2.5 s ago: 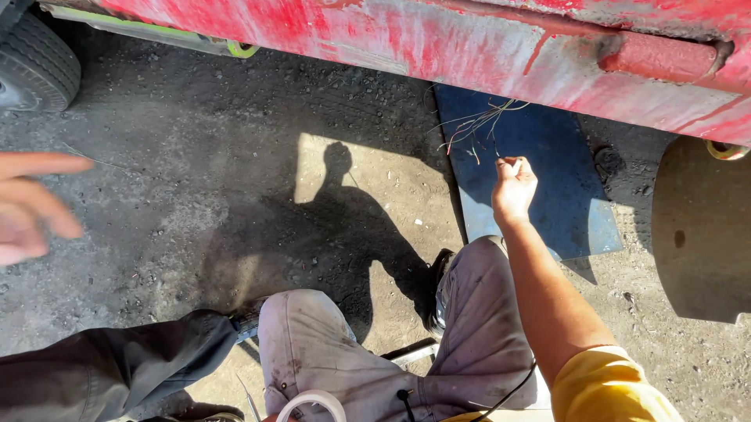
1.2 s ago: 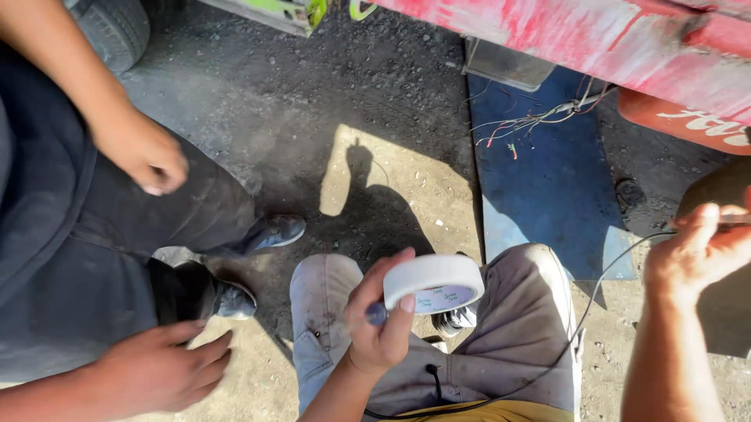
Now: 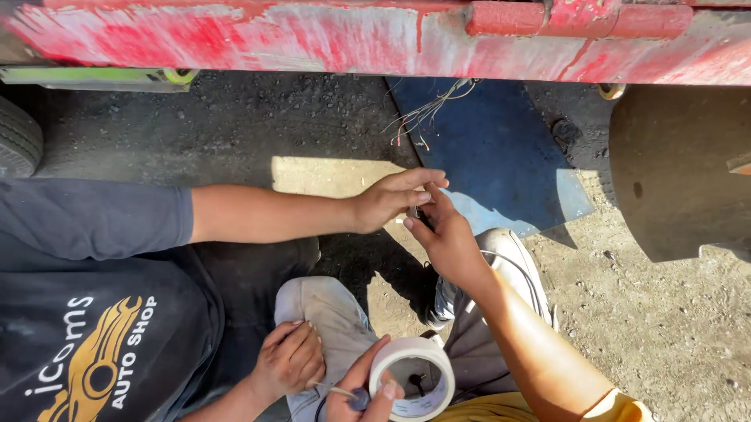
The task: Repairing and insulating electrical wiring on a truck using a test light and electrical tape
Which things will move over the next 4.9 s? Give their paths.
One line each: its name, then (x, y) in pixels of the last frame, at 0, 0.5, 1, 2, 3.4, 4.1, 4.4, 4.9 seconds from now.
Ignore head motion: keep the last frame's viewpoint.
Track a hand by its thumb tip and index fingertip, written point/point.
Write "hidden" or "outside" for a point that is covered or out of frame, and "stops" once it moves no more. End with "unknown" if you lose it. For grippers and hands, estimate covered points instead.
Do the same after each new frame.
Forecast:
white tape roll: (412, 377) (406, 372) (369, 296) (511, 292) hidden hidden hidden (431, 283)
test light probe with black lead: (356, 399) (348, 388) (319, 333) (420, 301) (481, 287) (491, 249) (483, 246) (475, 258)
left hand: (363, 368)/(364, 335) (339, 310)/(343, 302) (355, 316)/(356, 297) (422, 295)/(446, 267) (387, 383)/(387, 345) (409, 211)/(401, 207) (377, 158)/(381, 162) (398, 149)/(397, 161)
right hand: (411, 226)/(427, 187) (377, 224)/(392, 224) (445, 235)/(446, 224) (528, 290)/(534, 276) (475, 263)/(464, 243) (498, 219)/(492, 216) (485, 217)/(475, 216) (474, 227)/(464, 228)

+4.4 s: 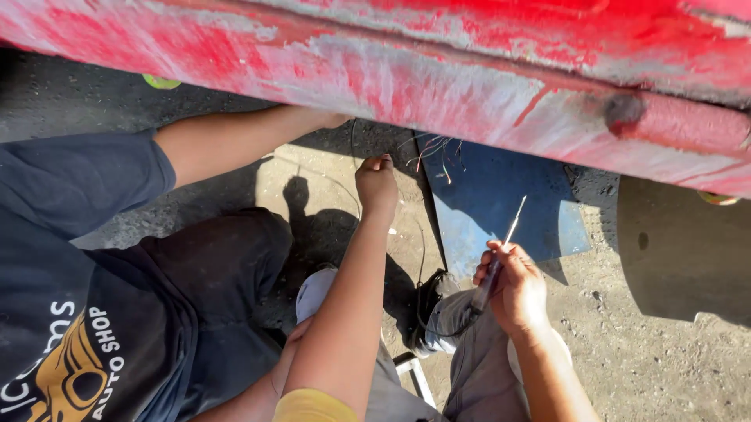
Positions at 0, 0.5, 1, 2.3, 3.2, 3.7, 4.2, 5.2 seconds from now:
test light probe with black lead: (493, 272) (480, 280) (489, 275) (37, 78) stops
left hand: (388, 158)/(392, 162) (414, 151)/(410, 164) (401, 160)/(410, 162) (369, 281)/(381, 278) (434, 290)/(425, 280) (376, 295)/(378, 282) (334, 281)/(332, 290) (336, 283)/(336, 283)
right hand: (504, 246)/(493, 243) (487, 252)/(475, 251) (496, 253)/(487, 247) (456, 321)/(474, 282) (473, 315)/(489, 284) (481, 270)/(501, 241) (477, 267)/(488, 255) (486, 278)/(495, 267)

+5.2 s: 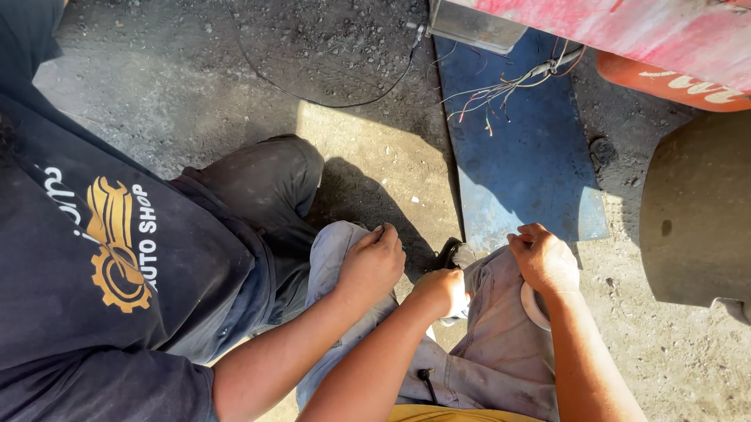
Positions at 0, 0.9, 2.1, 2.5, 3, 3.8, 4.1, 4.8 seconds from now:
test light probe with black lead: outside outside outside (365, 201) (452, 201) (407, 202) (410, 195) (414, 188)
left hand: (371, 226)/(371, 226) (367, 230)/(368, 224) (398, 263)/(393, 257) (449, 282)/(444, 270) (451, 219)/(433, 198) (396, 205)/(399, 196) (402, 196)/(398, 189) (411, 197)/(400, 185)
right hand: (511, 241)/(519, 234) (514, 236)/(522, 231) (428, 224)/(439, 198) (374, 194)/(375, 164) (470, 171)/(470, 172) (476, 154)/(473, 147) (479, 145)/(480, 143) (487, 138)/(488, 134)

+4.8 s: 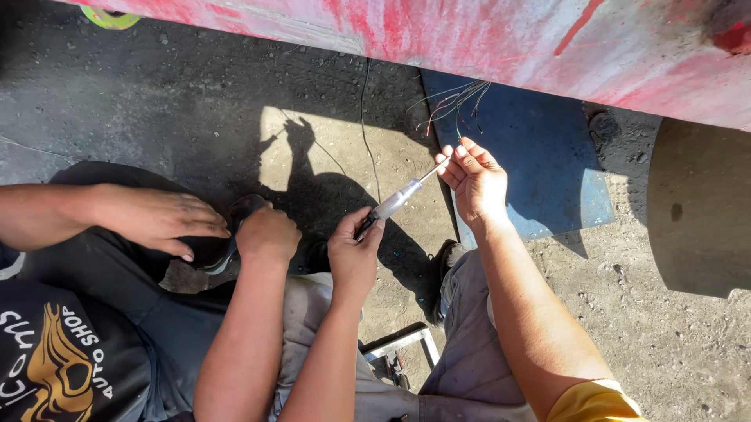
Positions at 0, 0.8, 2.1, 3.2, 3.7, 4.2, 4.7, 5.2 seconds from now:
test light probe with black lead: (397, 200) (400, 203) (372, 181) (397, 196) (376, 182) (356, 154) (355, 156) (355, 161)
left hand: (383, 224)/(370, 211) (346, 226)/(348, 215) (301, 216)/(302, 221) (301, 216)/(301, 210) (294, 185)/(298, 187) (335, 166)/(333, 161) (340, 172)/(335, 163) (345, 179)/(338, 165)
right hand: (462, 148)/(464, 142) (468, 146)/(471, 147) (462, 169)/(469, 159) (431, 129)/(425, 127) (417, 147)/(417, 144) (405, 137)/(411, 126) (419, 125)/(417, 119) (419, 126)/(420, 127)

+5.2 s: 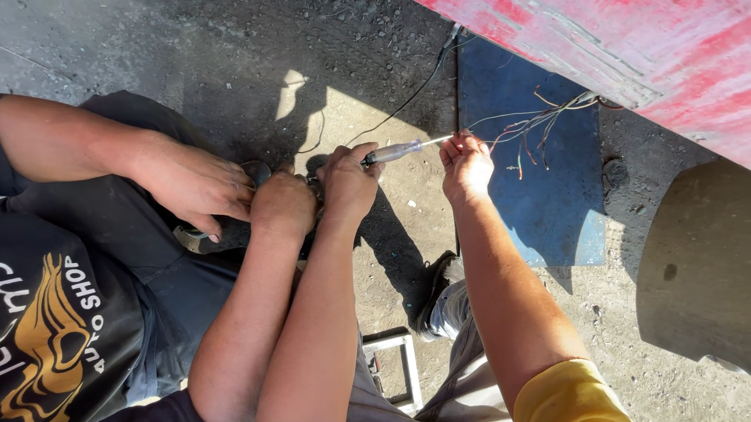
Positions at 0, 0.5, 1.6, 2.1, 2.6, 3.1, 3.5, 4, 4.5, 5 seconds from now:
test light probe with black lead: (394, 151) (372, 128) (386, 129) (388, 142) (451, 201) (452, 188) (455, 190) (458, 184) (461, 181) (465, 185)
bundle of thin colored wires: (534, 122) (515, 130) (513, 146) (505, 139) (519, 150) (523, 155) stops
left hand: (382, 168)/(377, 151) (361, 151)/(353, 135) (370, 151)/(365, 134) (376, 164)/(373, 146) (431, 211)/(433, 199) (435, 197)/(434, 187) (439, 199)/(437, 185) (440, 194)/(441, 175) (445, 192)/(447, 175) (447, 192)/(451, 178)
right hand: (468, 132)/(468, 133) (483, 181)/(486, 175) (555, 134)/(547, 144) (541, 147)/(537, 150) (534, 164)/(532, 163) (535, 169)/(535, 170) (531, 171)/(531, 169) (525, 175)/(530, 172) (525, 176)/(531, 174) (528, 174)/(534, 169)

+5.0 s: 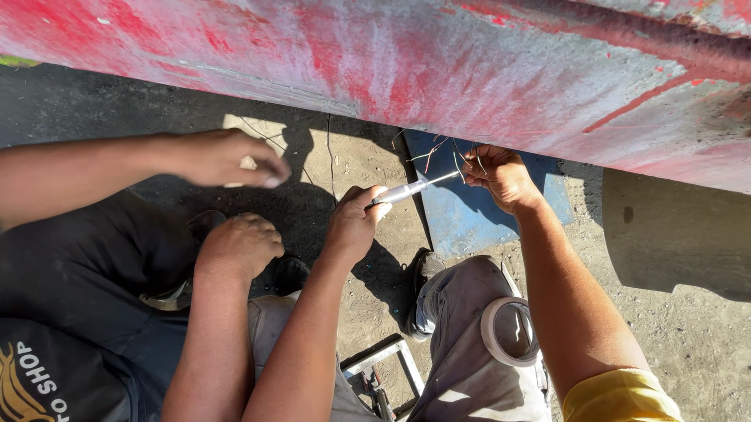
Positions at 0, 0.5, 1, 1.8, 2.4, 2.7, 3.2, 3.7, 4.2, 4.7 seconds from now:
test light probe with black lead: (400, 193) (405, 198) (378, 195) (354, 163) (350, 159) (352, 158) (364, 157) (364, 154) (360, 152) (348, 153)
bundle of thin colored wires: (447, 152) (446, 147) (436, 142) (423, 144) (423, 136) (428, 141) (429, 133) (427, 134) (426, 132) (432, 129)
left hand: (384, 204)/(386, 190) (391, 211)/(390, 196) (368, 206)/(371, 194) (350, 176)/(346, 161) (348, 174)/(341, 159) (351, 173)/(343, 159) (360, 175)/(354, 155) (361, 172)/(349, 151) (356, 168)/(345, 151) (344, 171)/(333, 154)
right hand: (461, 166)/(466, 158) (463, 161)/(467, 155) (466, 153)/(470, 143) (455, 96)/(459, 93) (452, 103)/(455, 100) (448, 105)/(451, 103) (439, 107)/(441, 107) (440, 109)/(442, 112) (440, 112)/(446, 129) (453, 114)/(451, 112)

